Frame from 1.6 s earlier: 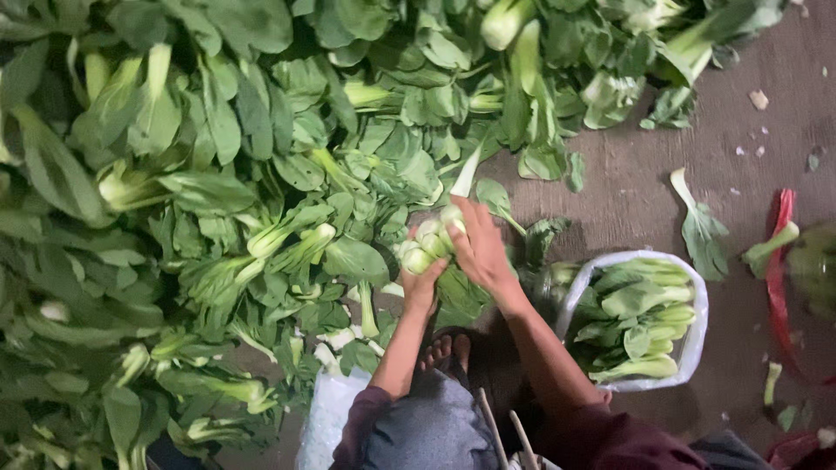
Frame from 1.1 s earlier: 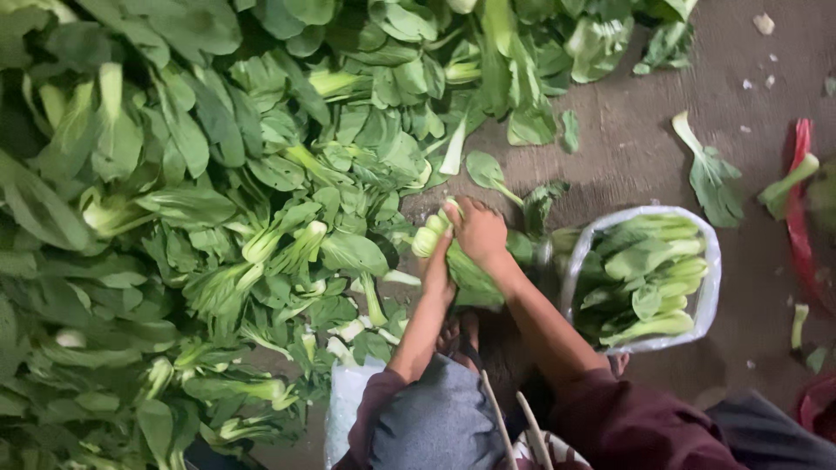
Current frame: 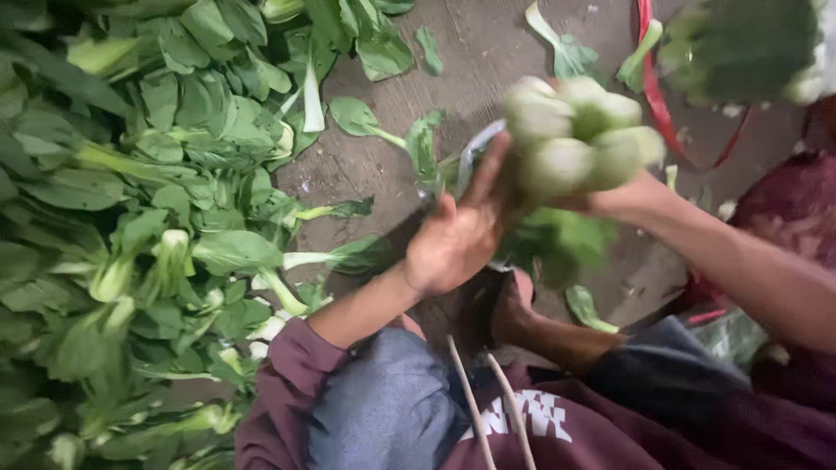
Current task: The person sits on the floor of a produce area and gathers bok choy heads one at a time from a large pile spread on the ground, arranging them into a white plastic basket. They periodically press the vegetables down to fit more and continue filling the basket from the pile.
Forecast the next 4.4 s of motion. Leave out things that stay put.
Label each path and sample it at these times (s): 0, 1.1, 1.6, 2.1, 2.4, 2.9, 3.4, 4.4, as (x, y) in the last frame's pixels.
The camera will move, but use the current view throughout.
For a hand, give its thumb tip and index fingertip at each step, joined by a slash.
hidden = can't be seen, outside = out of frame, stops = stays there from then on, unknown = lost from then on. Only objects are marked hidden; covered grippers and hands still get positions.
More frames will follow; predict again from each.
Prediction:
white plastic bag with rolled rim: (486, 163) (488, 203) (500, 204) (489, 201) (500, 207) (456, 231) stops
bunch of bok choy: (575, 146) (479, 234) (482, 239) (488, 243) (509, 233) (494, 244) stops
left hand: (437, 188)/(481, 152) (446, 284)/(448, 280) (421, 190)/(416, 185) (412, 168)/(422, 156) (447, 171)/(446, 154) (206, 262)/(143, 247) (244, 274)/(204, 266) (267, 264)/(246, 240)
right hand: (551, 240)/(542, 130) (467, 264)/(434, 221) (471, 271)/(428, 221) (447, 247)/(437, 224) (452, 234)/(444, 215) (508, 428)/(454, 434) (327, 148)/(318, 109) (397, 120)/(379, 77)

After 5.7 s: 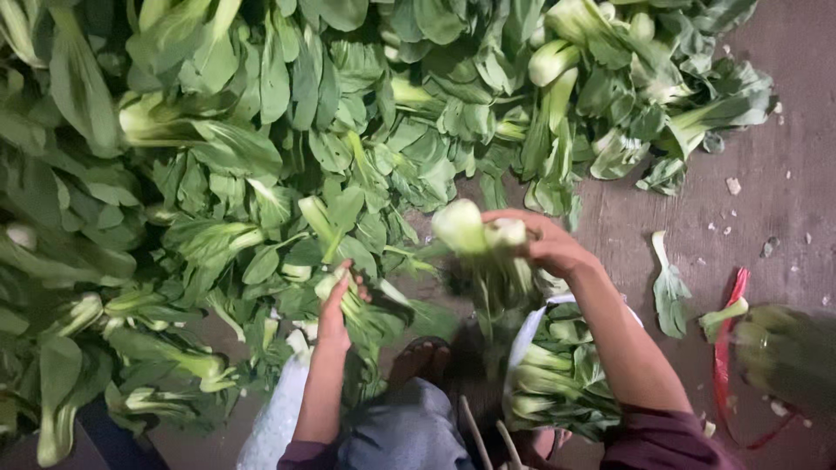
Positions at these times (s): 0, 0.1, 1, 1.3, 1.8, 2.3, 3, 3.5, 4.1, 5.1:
white plastic bag with rolled rim: (571, 366) (571, 366) (571, 366) (571, 366) (571, 366) (571, 366) (571, 366) (559, 360) (543, 352) (481, 301)
bunch of bok choy: (486, 245) (482, 241) (313, 220) (354, 303) (398, 273) (429, 258) (657, 301) (561, 351) (496, 301) (496, 301)
left hand: (349, 279)/(351, 259) (368, 265)/(366, 248) (336, 205)/(300, 204) (366, 296)/(339, 277) (400, 289)/(379, 263) (395, 280)/(391, 243) (496, 275)/(527, 270) (510, 289)/(506, 293) (474, 304)/(476, 285) (424, 250)/(440, 233)

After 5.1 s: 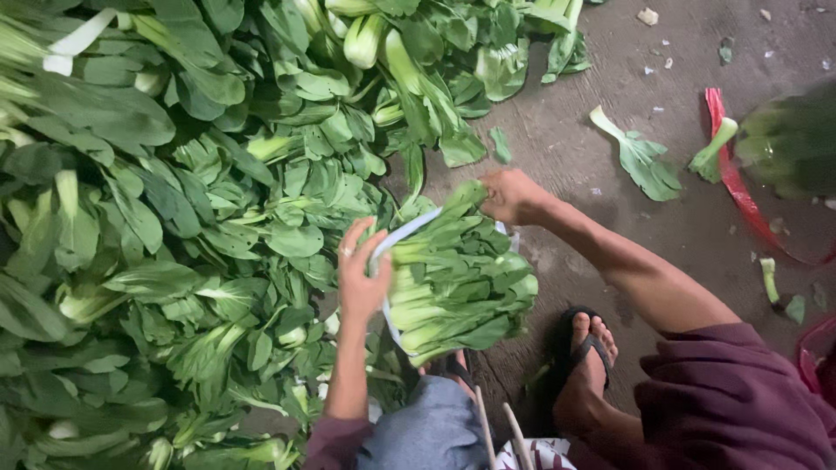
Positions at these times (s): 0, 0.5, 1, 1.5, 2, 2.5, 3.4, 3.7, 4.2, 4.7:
bunch of bok choy: hidden hidden hidden hidden hidden hidden (358, 125) (335, 135) (422, 166) (348, 248)
left hand: (388, 258)/(390, 237) (457, 239)/(453, 211) (502, 334)/(518, 306) (429, 319)/(416, 304) (436, 337)/(440, 337) (344, 276)/(345, 271) (365, 256)/(356, 249) (335, 296)/(314, 286) (285, 333)/(264, 312) (323, 348)/(302, 319)
right hand: (484, 209)/(474, 195) (508, 221)/(503, 214) (532, 294)/(517, 282) (537, 291)/(541, 271) (443, 344)/(423, 302) (438, 280)/(418, 270) (364, 141)/(348, 114) (355, 148)/(326, 113) (430, 190)/(375, 148) (372, 288)/(313, 208)

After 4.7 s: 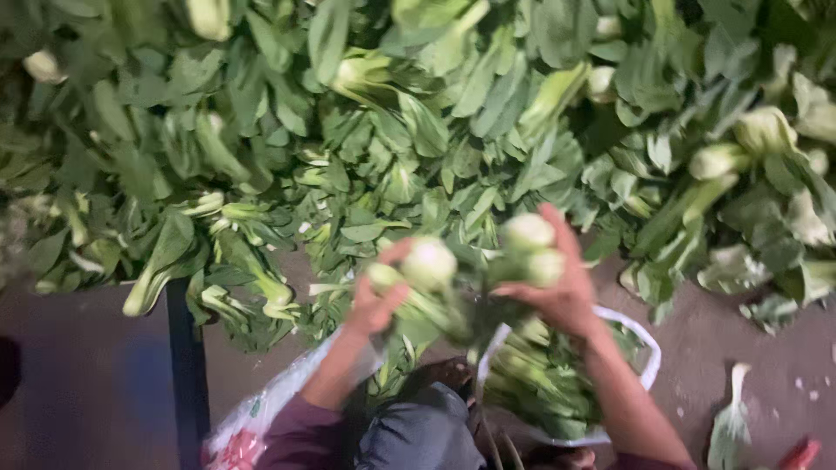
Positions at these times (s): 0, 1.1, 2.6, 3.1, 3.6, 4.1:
white plastic bag with rolled rim: (568, 376) (568, 376) (568, 376) (568, 376) (484, 326) (501, 345)
bunch of bok choy: (525, 256) (561, 305) (656, 317) (799, 429) (549, 386) (550, 404)
left hand: (409, 284)/(412, 246) (354, 89)/(323, 79) (553, 382)/(562, 218) (612, 388)/(704, 283) (488, 372)/(551, 314) (491, 402)/(551, 340)
right hand: (499, 296)/(542, 206) (591, 330)/(562, 241) (526, 341)/(641, 315) (650, 437)/(656, 383) (528, 384)/(519, 386) (554, 370)/(550, 355)

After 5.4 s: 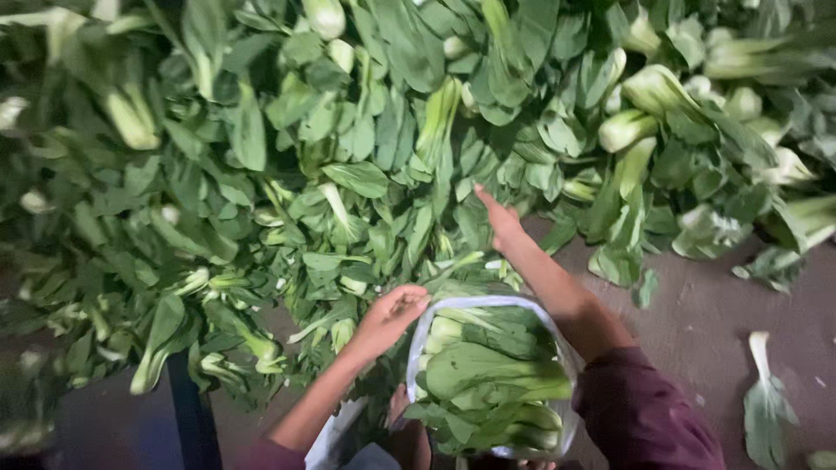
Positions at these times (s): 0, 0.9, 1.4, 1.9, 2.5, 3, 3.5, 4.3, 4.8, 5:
bunch of bok choy: hidden (562, 261) (633, 298) (667, 303) (536, 257) (760, 295) (546, 269) (692, 287) (806, 364) (820, 397)
left hand: (422, 304)/(426, 292) (473, 226)/(472, 223) (510, 245)/(507, 214) (450, 209)/(446, 195) (447, 266)/(435, 242) (450, 270)/(458, 242) (411, 242)/(428, 214) (612, 276)/(636, 203) (659, 297)/(712, 222) (705, 375)/(784, 292)
right hand: (478, 187)/(496, 202) (554, 219)/(571, 235) (695, 279)/(658, 257) (698, 277)/(712, 264) (519, 271)/(507, 235) (754, 292)/(800, 259) (497, 257)/(486, 234) (643, 298)/(714, 243) (740, 376)/outside (743, 430)/outside

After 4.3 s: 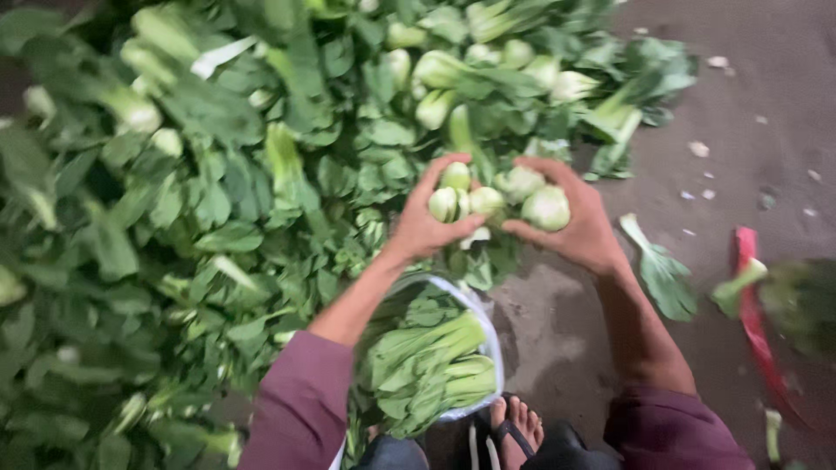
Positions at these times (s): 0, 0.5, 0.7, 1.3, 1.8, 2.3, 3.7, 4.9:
white plastic bag with rolled rim: (431, 352) (431, 352) (431, 352) (431, 352) (431, 352) (431, 352) (428, 328) (417, 301)
bunch of bok choy: (533, 202) (628, 220) (635, 239) (569, 237) (523, 242) (434, 254) (440, 293) (427, 299)
left hand: (479, 223)/(467, 158) (516, 222)/(518, 147) (563, 264)/(577, 174) (550, 210)/(543, 150) (510, 258)/(495, 180) (432, 313)/(414, 181) (456, 310)/(447, 271) (364, 263)/(359, 253)
right hand: (508, 228)/(528, 162) (595, 252)/(656, 162) (607, 292)/(677, 183) (569, 282)/(599, 178) (520, 281)/(549, 193) (502, 281)/(481, 207) (458, 268)/(465, 259) (383, 326)/(376, 284)

